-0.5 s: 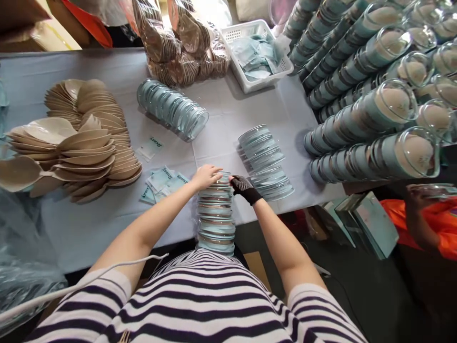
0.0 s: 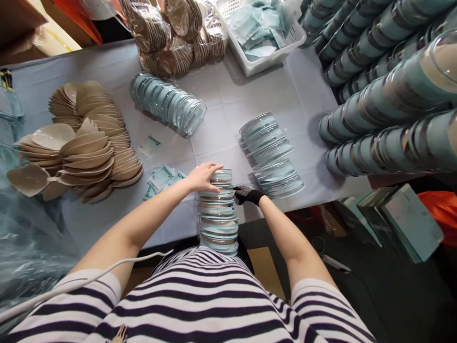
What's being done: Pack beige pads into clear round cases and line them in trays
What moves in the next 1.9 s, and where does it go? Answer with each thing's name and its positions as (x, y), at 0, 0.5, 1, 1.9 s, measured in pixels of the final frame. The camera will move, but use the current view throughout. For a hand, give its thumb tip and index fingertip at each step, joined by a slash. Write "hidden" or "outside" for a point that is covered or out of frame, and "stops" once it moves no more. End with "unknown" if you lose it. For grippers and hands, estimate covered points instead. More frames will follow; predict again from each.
left hand: (219, 192)/(223, 166) (215, 181)/(221, 167) (217, 194)/(218, 167) (222, 194)/(224, 169)

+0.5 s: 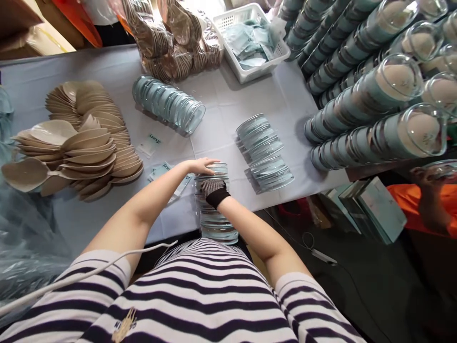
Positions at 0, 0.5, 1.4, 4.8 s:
stack of filled clear round cases: (217, 203) (217, 202) (217, 202) (209, 194)
left hand: (215, 173)/(221, 161) (218, 186)/(218, 161) (222, 186)/(224, 163) (202, 225)/(186, 201)

